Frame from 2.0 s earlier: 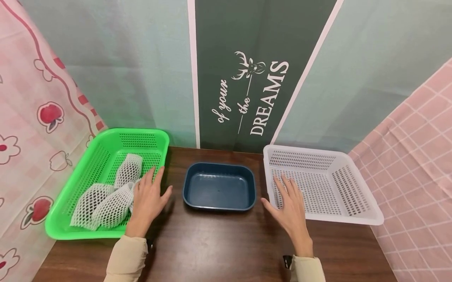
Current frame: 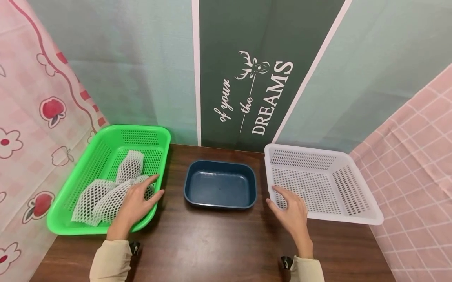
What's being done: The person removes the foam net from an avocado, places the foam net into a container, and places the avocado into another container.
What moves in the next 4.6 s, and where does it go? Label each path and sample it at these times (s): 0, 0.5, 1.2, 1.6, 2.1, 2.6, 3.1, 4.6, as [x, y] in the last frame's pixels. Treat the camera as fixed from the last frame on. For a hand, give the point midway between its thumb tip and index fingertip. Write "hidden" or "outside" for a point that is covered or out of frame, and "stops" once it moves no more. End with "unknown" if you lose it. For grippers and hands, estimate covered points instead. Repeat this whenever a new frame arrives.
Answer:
dark green avocado: [147, 189] [147, 189] [147, 189] [147, 197] [146, 198] [147, 195] [147, 188] [158, 183]
white foam net: [147, 188] [147, 188] [147, 188] [150, 200] [148, 201] [149, 198] [150, 192] [163, 189]
left hand: [162, 184] [161, 183] [150, 188] [146, 193] [143, 194] [145, 195] [147, 188] [160, 180]

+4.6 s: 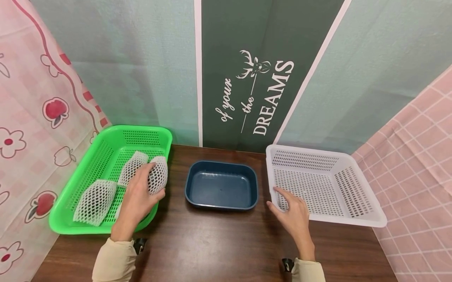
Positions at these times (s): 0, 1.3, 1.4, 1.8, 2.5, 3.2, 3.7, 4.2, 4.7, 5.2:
dark green avocado: [157, 177] [180, 186] [182, 187] [188, 191] [200, 200] [214, 215] [220, 224] [224, 233] [226, 236] [225, 237]
white foam net: [157, 175] [182, 184] [183, 185] [189, 189] [201, 199] [214, 214] [221, 224] [225, 232] [227, 235] [227, 236]
left hand: [161, 178] [185, 187] [187, 187] [192, 193] [204, 205] [218, 221] [224, 232] [229, 241] [231, 245] [231, 246]

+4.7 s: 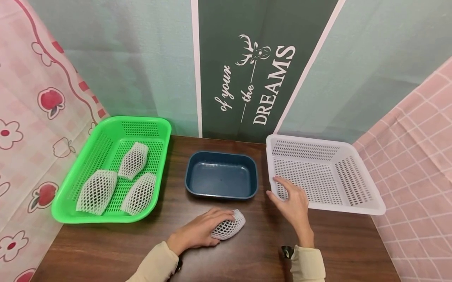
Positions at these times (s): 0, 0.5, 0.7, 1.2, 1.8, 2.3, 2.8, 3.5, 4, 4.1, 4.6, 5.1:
left hand: [231, 234] [232, 235] [231, 230] [224, 230] [221, 230] [221, 230] [219, 230] [218, 230] stops
right hand: [277, 186] [277, 186] [277, 186] [277, 186] [277, 186] [279, 186] [271, 191] [252, 212] [245, 222] [243, 223] [241, 226] [241, 228]

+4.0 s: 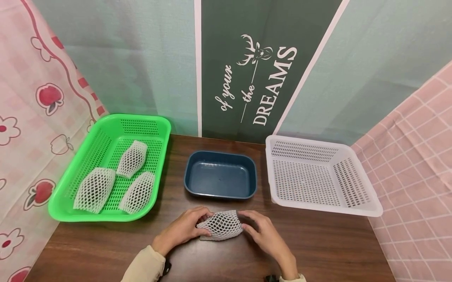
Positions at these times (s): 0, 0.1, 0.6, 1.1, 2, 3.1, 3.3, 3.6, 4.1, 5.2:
dark green avocado: [224, 225] [224, 225] [224, 225] [225, 225] [228, 225] [237, 216] [240, 213] [243, 212] [253, 208] [279, 183]
white foam net: [221, 225] [221, 225] [220, 225] [220, 226] [220, 226] [215, 217] [214, 213] [213, 210] [211, 196] [205, 175]
left hand: [217, 230] [217, 230] [215, 230] [214, 230] [214, 224] [203, 214] [202, 212] [200, 209] [197, 203] [197, 186]
right hand: [244, 222] [242, 223] [240, 226] [240, 228] [240, 228] [244, 217] [248, 214] [250, 214] [260, 208] [287, 185]

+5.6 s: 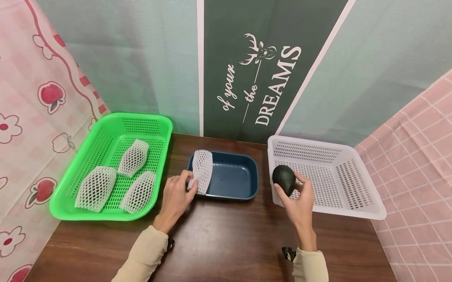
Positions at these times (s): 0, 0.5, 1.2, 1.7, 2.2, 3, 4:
dark green avocado: [284, 180] [287, 179] [286, 179] [285, 181] [284, 183] [284, 184] [283, 189]
left hand: [197, 181] [198, 179] [199, 181] [200, 181] [200, 181] [193, 181] [167, 177]

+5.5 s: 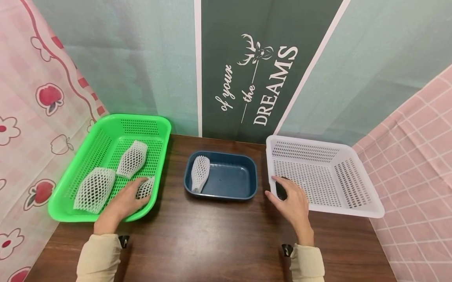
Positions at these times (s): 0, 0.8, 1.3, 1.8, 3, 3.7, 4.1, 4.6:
avocado wrapped in white foam net: [143, 190] [144, 191] [145, 190] [145, 189] [148, 176] [160, 175] [174, 180] [194, 187]
left hand: [151, 189] [149, 190] [147, 191] [145, 192] [144, 177] [155, 178] [171, 182] [191, 191]

